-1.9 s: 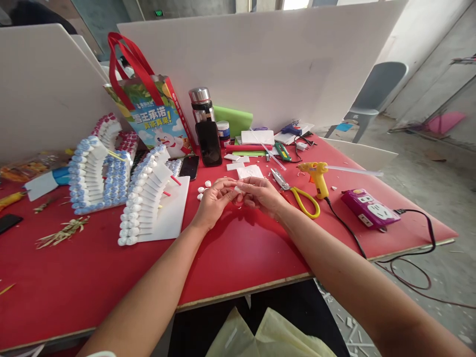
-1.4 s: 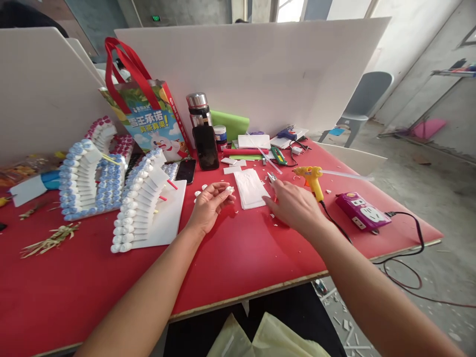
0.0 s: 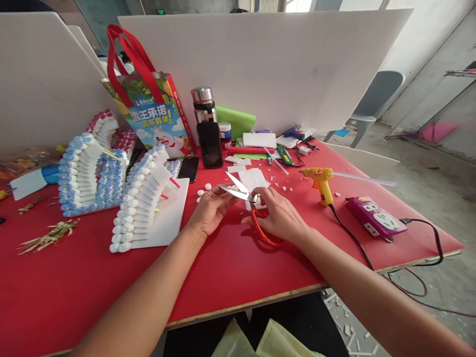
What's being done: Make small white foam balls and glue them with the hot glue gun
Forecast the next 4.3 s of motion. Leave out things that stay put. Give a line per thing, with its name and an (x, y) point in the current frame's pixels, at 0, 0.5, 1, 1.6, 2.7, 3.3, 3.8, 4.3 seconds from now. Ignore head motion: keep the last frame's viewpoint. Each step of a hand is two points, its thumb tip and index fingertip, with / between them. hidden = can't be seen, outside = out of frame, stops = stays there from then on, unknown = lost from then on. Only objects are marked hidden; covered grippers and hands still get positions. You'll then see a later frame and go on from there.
scissors with red and yellow handles: (252, 202) (253, 204) (256, 203) (269, 195) (264, 200) (259, 203) stops
right hand: (246, 217)/(253, 197) (247, 215)/(253, 200) (251, 210)/(255, 199) (261, 198)/(266, 187) (254, 212)/(260, 193) (250, 216)/(256, 198) (251, 213)/(256, 200) (253, 211)/(257, 201)

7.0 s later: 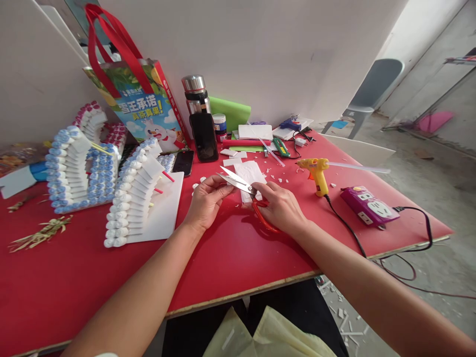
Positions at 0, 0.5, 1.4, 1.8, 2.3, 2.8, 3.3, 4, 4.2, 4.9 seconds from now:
scissors with red and yellow handles: (253, 194) (261, 190) (254, 194) (255, 195) (254, 194) (253, 195) (254, 197) (287, 182) (285, 179) (287, 182)
right hand: (248, 203)/(252, 191) (252, 196)/(258, 185) (248, 203)/(251, 191) (249, 201)/(254, 190) (247, 205)/(250, 187) (246, 206)/(249, 190) (249, 203)/(252, 193) (285, 185)/(290, 179) (285, 186)/(290, 182) (229, 170)/(234, 186)

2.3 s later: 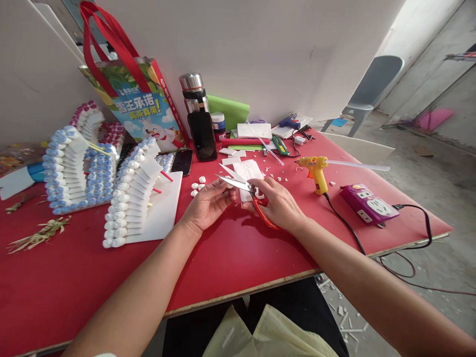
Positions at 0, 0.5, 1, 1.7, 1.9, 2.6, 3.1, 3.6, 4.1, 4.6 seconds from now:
scissors with red and yellow handles: (253, 193) (252, 194) (253, 196) (286, 180) stops
right hand: (246, 204)/(249, 186) (245, 206)/(248, 189) (248, 202)/(251, 192) (284, 184)/(289, 177) (285, 185)/(290, 180) (228, 169)/(233, 185) (229, 182)/(233, 188) (231, 181)/(234, 185) (224, 187)/(233, 185) (228, 186)/(236, 185)

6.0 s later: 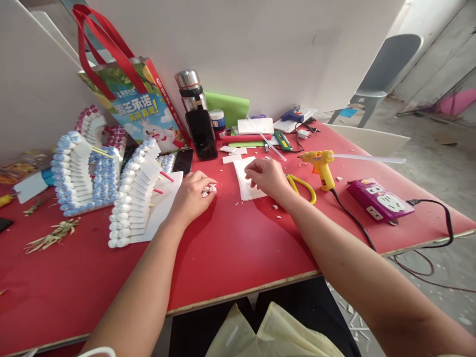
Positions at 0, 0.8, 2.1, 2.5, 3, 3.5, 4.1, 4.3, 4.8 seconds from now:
thin white foam sheet: (246, 178) (246, 178) (244, 126) (216, 108) (200, 129) (217, 161) (234, 166) (236, 167) (238, 172)
left hand: (214, 188)/(217, 185) (213, 182)/(216, 181) (240, 201)/(249, 191) (228, 186)/(232, 174) (212, 155)/(212, 154) (214, 166)/(217, 169) (221, 169)/(225, 168) (221, 170)/(224, 169) (215, 171)/(219, 171)
right hand: (249, 175)/(248, 177) (258, 189)/(256, 189) (277, 149)/(276, 149) (259, 147)/(262, 151) (243, 134)/(241, 146) (233, 168)/(240, 175) (236, 168)/(234, 166) (240, 166)/(235, 164) (244, 168)/(237, 171)

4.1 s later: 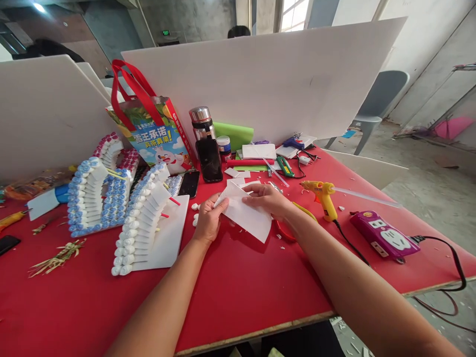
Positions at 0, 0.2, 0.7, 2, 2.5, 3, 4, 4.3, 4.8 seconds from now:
thin white foam sheet: (245, 210) (245, 211) (247, 216) (252, 213) (255, 216) (257, 218) (257, 212) (259, 218) (262, 217)
left hand: (229, 199)/(232, 197) (228, 199)/(231, 197) (223, 200)/(226, 199) (230, 199)/(236, 197) (239, 203)/(239, 203) (240, 204)/(241, 204) (233, 203)/(237, 199) (240, 207)/(243, 200) (236, 204)/(240, 202)
right hand: (243, 198)/(241, 194) (247, 197)/(241, 192) (251, 199)/(244, 201) (254, 199)/(245, 200) (246, 202)/(246, 198) (246, 204)/(251, 208) (257, 200)/(245, 196) (251, 210)/(246, 204) (257, 205)/(252, 206)

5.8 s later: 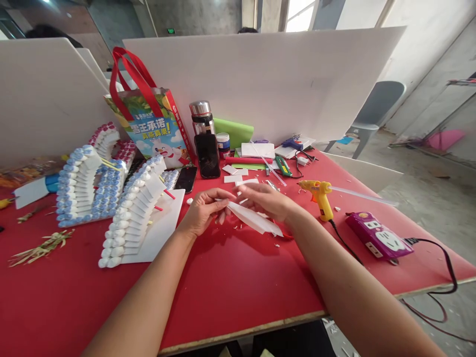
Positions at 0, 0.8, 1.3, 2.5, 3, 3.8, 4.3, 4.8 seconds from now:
thin white foam sheet: (253, 218) (259, 216) (259, 217) (237, 202) (231, 200) (235, 202) stops
left hand: (229, 202)/(232, 198) (231, 199)/(233, 199) (231, 200)/(238, 200) (232, 200)/(228, 212) (230, 196)/(235, 212) (230, 203)/(229, 208) (233, 203)/(231, 214) (227, 206)/(232, 211)
right hand: (241, 187)/(233, 196) (234, 197)/(237, 205) (241, 199)/(245, 202) (237, 202)/(238, 204) (239, 202)/(239, 204) (236, 202)/(237, 205) (238, 204)/(239, 207) (235, 201)/(238, 206)

